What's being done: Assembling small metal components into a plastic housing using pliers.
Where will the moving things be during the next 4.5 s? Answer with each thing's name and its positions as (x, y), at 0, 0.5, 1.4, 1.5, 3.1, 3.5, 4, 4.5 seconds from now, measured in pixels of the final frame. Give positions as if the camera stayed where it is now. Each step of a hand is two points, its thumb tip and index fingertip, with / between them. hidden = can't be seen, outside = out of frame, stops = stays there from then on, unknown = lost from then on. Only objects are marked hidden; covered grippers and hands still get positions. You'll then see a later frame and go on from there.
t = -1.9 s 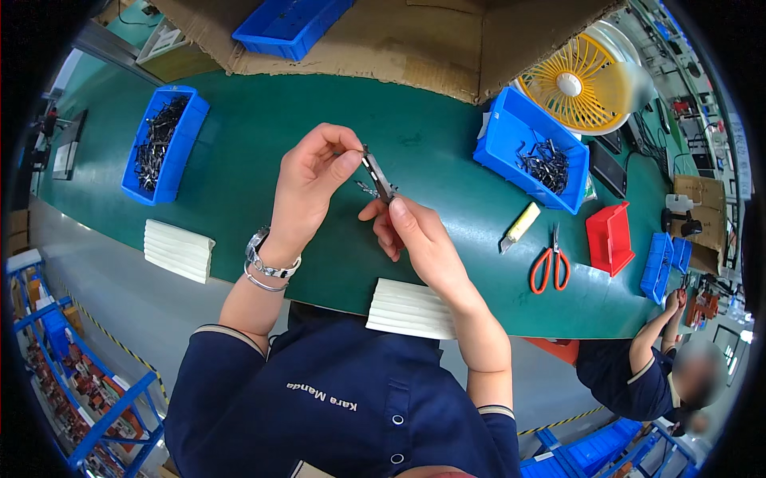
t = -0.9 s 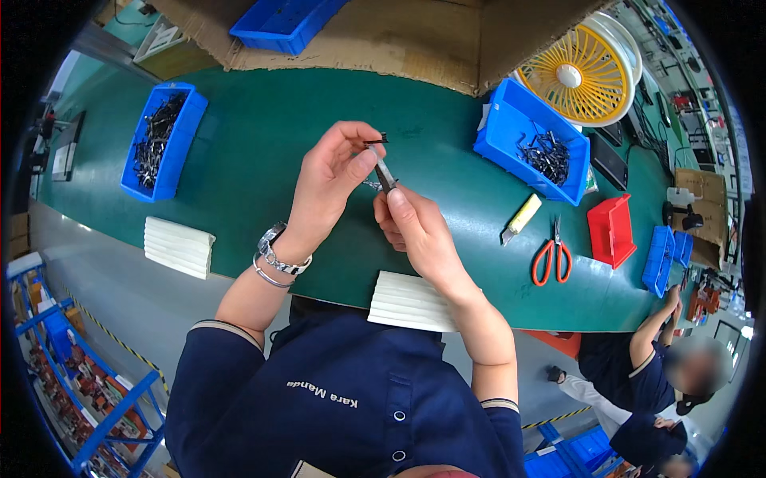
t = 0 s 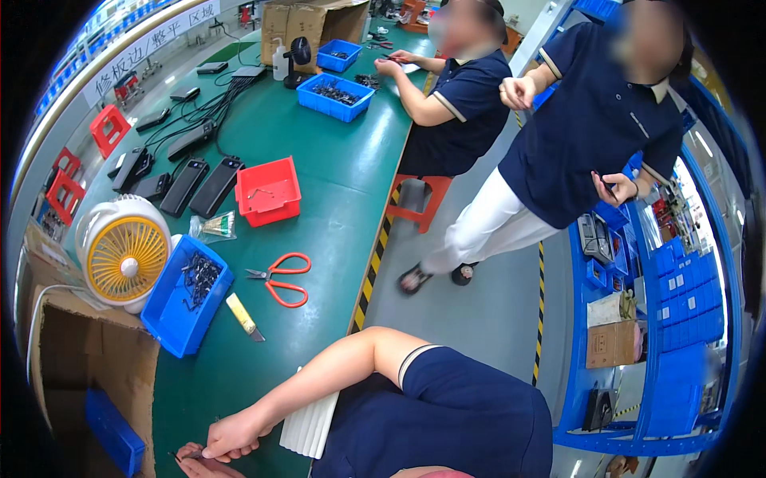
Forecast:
red-handled flat-nose pliers: (200, 454) (212, 459) (216, 466) (215, 466) (210, 458) (187, 431) (248, 381) (251, 376)
flat black L-shaped plate: hidden (340, 299) (340, 299) (340, 299) (340, 299) (340, 299) (340, 299) (341, 322)
left hand: (182, 461)/(193, 450) (186, 464)/(198, 466) (184, 474)/(204, 472) (185, 477)/(205, 471) (186, 463)/(203, 460) (182, 465)/(198, 466) (205, 446)/(212, 444) (361, 335)/(342, 309)
right hand: (207, 455)/(234, 460) (226, 470)/(243, 463) (234, 473)/(245, 465) (233, 473)/(245, 465) (221, 377)/(212, 368) (199, 429)/(205, 419) (266, 384)/(261, 371) (309, 333)/(304, 315)

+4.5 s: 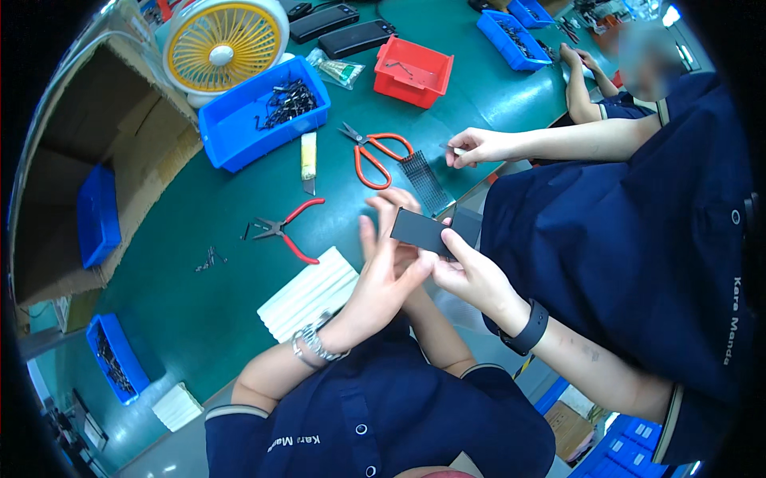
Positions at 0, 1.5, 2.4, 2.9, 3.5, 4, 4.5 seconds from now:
flat black L-shaped plate: (433, 232) (306, 238) (310, 237) (309, 236) (315, 253) (326, 261) (334, 267)
left hand: (427, 259)/(422, 221) (334, 242)/(319, 212) (336, 244)/(319, 214) (333, 240)/(322, 214) (333, 236)/(347, 264) (336, 241)/(353, 270) (342, 245)/(362, 276)
right hand: (368, 223)/(377, 202) (340, 229)/(342, 231) (342, 228)/(341, 231) (343, 225)/(341, 227) (358, 223)/(357, 234) (348, 281)/(356, 245) (353, 285)/(363, 252)

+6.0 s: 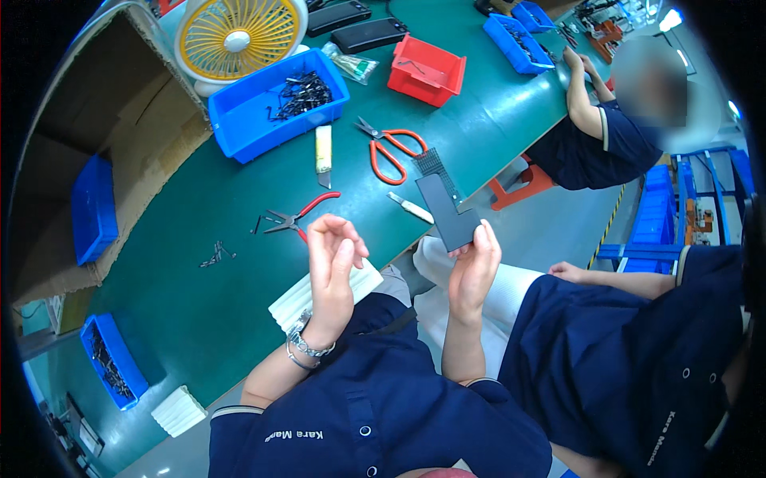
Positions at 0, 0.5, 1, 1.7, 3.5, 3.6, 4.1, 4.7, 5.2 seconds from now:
red-handled flat-nose pliers: (293, 221) (293, 221) (293, 221) (293, 221) (235, 199) (218, 203) (188, 246) (189, 266) (195, 256)
small bent black metal strip: hidden hidden hidden hidden hidden hidden (167, 257) (165, 245) (168, 234)
flat black L-shaped plate: (448, 215) (521, 213) (538, 182) (538, 182) hidden hidden hidden hidden hidden
left hand: (348, 240)/(344, 219) (326, 248)/(325, 240) (299, 276)/(297, 270) (188, 266)/(148, 210) (207, 240)/(206, 236) (201, 236)/(203, 233) (158, 253)/(162, 251) (162, 250)/(165, 247) (165, 248)/(167, 255)
right hand: (482, 224)/(468, 232) (539, 232)/(523, 240) (541, 214)/(524, 194) (534, 213)/(518, 195) (251, 212)/(250, 192) (230, 214)/(229, 196) (198, 235)/(207, 268) (197, 255)/(212, 288) (203, 259)/(221, 270)

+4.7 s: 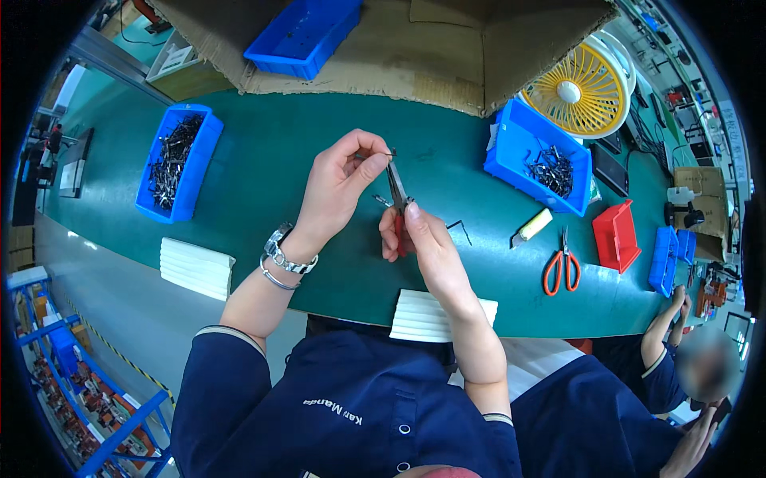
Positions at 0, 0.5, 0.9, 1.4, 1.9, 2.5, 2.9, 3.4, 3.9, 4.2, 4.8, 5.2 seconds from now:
red-handled flat-nose pliers: (401, 200) (405, 195) (403, 194) (403, 198) (401, 205) (436, 198) (429, 193) (411, 194) (410, 192) (409, 193) (439, 195) (441, 196)
small bent black metal strip: (391, 155) (399, 149) (399, 151) (405, 153) (399, 158) (409, 177) (400, 168) (393, 158) (398, 164) (397, 164) (401, 170) (404, 170)
left hand: (387, 156)/(385, 155) (390, 158)/(378, 162) (391, 157)/(381, 156) (394, 155)/(388, 154) (394, 164)/(394, 165) (412, 184)/(419, 177) (407, 176)/(409, 160) (396, 164)/(395, 152) (392, 167)/(388, 157) (392, 165)/(388, 155) (395, 168)/(395, 156) (402, 175)/(410, 165)
right hand: (415, 200)/(385, 230) (407, 204)/(400, 222) (409, 204)/(401, 220) (407, 203)/(392, 233) (409, 208)/(394, 242) (413, 212)/(414, 221) (420, 205)/(407, 219) (417, 202)/(402, 224) (414, 202)/(409, 222) (415, 200)/(400, 228) (417, 203)/(413, 211) (410, 212)/(416, 213)

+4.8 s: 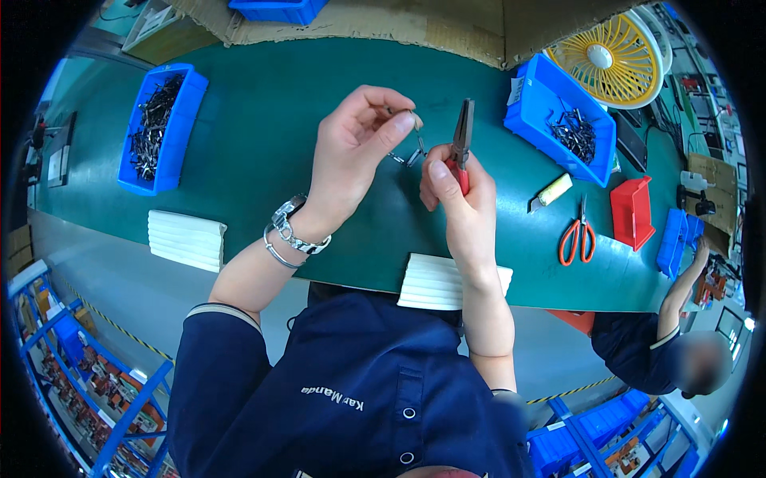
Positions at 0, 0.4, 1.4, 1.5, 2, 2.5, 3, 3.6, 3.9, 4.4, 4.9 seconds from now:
red-handled flat-nose pliers: (461, 152) (462, 154) (493, 144) (544, 142) (580, 152) (480, 149) (481, 157) (432, 155) stops
small bent black metal strip: hidden hidden hidden hidden (481, 208) (464, 161) (467, 167) (431, 134) (428, 134) (426, 122) (429, 113)
small bent black metal strip: (415, 121) (419, 121) (462, 124) hidden hidden hidden hidden hidden hidden hidden hidden
left hand: (409, 118)/(408, 105) (417, 127)/(426, 116) (430, 134)/(435, 113) (435, 144)/(440, 120) (462, 197)/(469, 188) (439, 145)/(435, 138) (432, 144)/(441, 148) (409, 115)/(405, 107) (407, 113)/(403, 107) (413, 116)/(410, 109) (413, 118)/(401, 124)
right hand: (433, 160)/(427, 168) (425, 170)/(431, 171) (462, 153)/(461, 153) (524, 149)/(515, 147) (573, 157)/(550, 143) (468, 152)/(457, 166) (468, 164)/(461, 174) (437, 168)/(408, 181) (437, 170)/(409, 185) (435, 171)/(412, 195) (429, 171)/(428, 179)

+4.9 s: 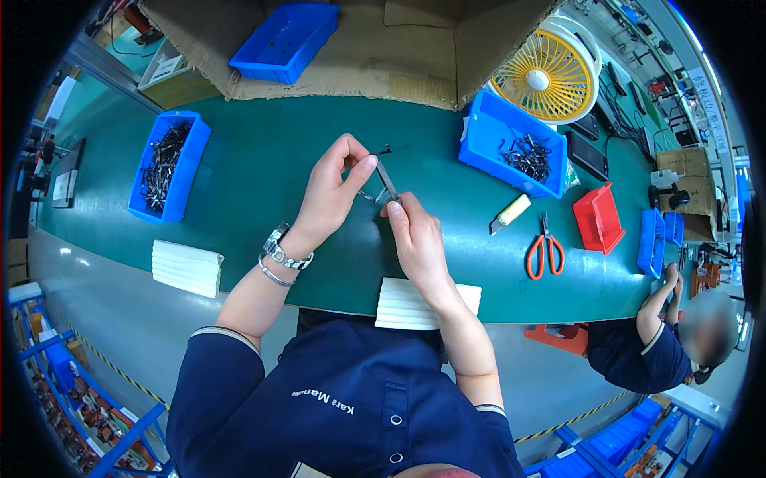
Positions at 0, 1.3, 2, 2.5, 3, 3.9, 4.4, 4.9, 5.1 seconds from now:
red-handled flat-nose pliers: (393, 192) (391, 197) (390, 197) (419, 193) (413, 187) (399, 190) stops
small bent black metal strip: (382, 152) (387, 159) (384, 159) (396, 183) (388, 168) (381, 160) stops
left hand: (374, 160)/(366, 165) (383, 167)/(388, 163) (383, 163)/(384, 159) (386, 173)/(392, 168) (390, 171)/(394, 158) (381, 166)/(380, 154) (378, 167)/(376, 154) (380, 168)/(377, 159) (376, 165)/(371, 153)
right hand: (392, 203)/(393, 211) (394, 204)/(380, 227) (389, 204)/(379, 231) (402, 201)/(395, 209) (406, 196)/(394, 210) (399, 199)/(394, 220) (399, 198)/(383, 220) (395, 203)/(392, 225) (395, 202)/(390, 217)

